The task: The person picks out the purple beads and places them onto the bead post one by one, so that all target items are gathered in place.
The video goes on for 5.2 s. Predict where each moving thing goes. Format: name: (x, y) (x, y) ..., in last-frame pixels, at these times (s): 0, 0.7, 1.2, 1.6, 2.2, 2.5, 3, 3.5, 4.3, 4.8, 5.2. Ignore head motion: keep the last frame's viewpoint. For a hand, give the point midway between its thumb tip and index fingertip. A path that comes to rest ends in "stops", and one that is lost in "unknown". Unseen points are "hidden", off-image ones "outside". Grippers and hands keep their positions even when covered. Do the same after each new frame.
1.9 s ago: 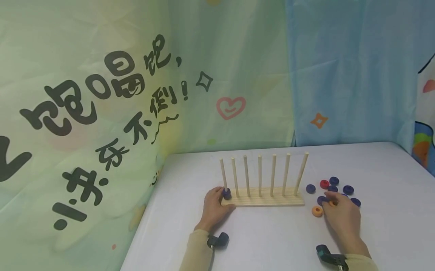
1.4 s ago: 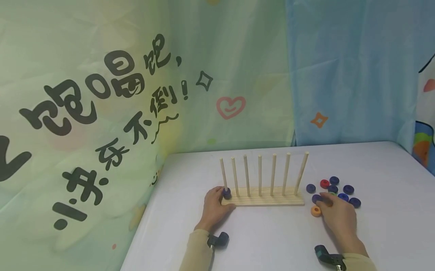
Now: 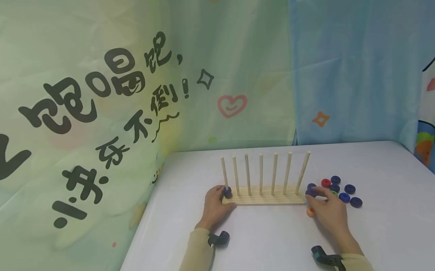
purple bead: (311, 193) (290, 198) (277, 204) (272, 208) (261, 215) (260, 215) (255, 215) (249, 200) (240, 182) (234, 169) (229, 164)
right hand: (312, 190) (292, 195) (279, 201) (274, 205) (263, 213) (263, 212) (258, 212) (252, 199) (242, 182) (236, 168) (232, 163)

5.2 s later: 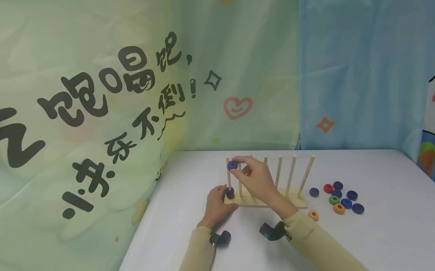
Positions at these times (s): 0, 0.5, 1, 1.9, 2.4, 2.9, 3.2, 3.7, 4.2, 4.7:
purple bead: (232, 165) (229, 156) (229, 155) (228, 160) (230, 187) stops
right hand: (237, 164) (233, 155) (233, 154) (231, 159) (234, 159) (240, 165) (247, 173) (261, 191) (269, 198) (280, 199)

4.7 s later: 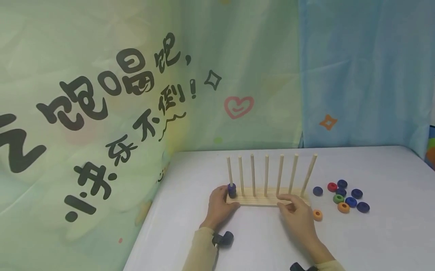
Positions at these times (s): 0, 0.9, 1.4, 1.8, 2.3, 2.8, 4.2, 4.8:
right hand: (283, 198) (305, 194) (327, 191) (340, 191) (354, 193) (361, 197) (366, 204) (371, 201)

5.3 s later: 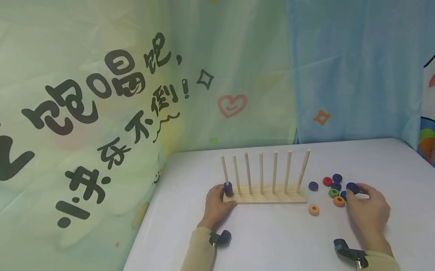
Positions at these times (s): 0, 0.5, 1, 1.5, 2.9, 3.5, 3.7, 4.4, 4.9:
purple bead: (353, 187) (336, 187) (324, 187) (315, 191) (285, 201) (275, 208) (270, 211) (262, 215) (257, 215)
right hand: (356, 187) (339, 186) (325, 185) (316, 188) (288, 199) (277, 205) (273, 206) (265, 213) (260, 212)

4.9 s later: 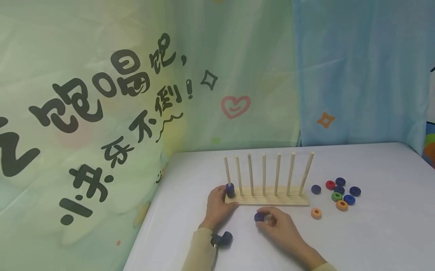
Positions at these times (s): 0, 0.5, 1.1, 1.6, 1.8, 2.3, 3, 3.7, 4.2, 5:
purple bead: (259, 217) (255, 209) (247, 193) (239, 176) (236, 173) (233, 164) (228, 155) (227, 158) (230, 182) (230, 182)
right hand: (262, 214) (258, 207) (250, 191) (242, 175) (239, 172) (236, 163) (231, 154) (230, 157) (232, 158) (243, 168)

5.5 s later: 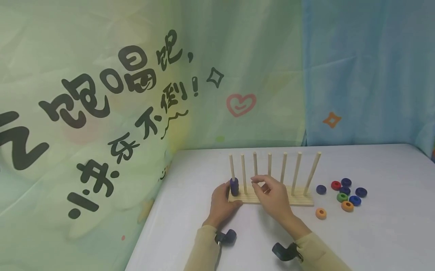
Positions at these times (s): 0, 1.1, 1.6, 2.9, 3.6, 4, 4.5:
right hand: (257, 181) (289, 190) (316, 190) (327, 186) (322, 186) stops

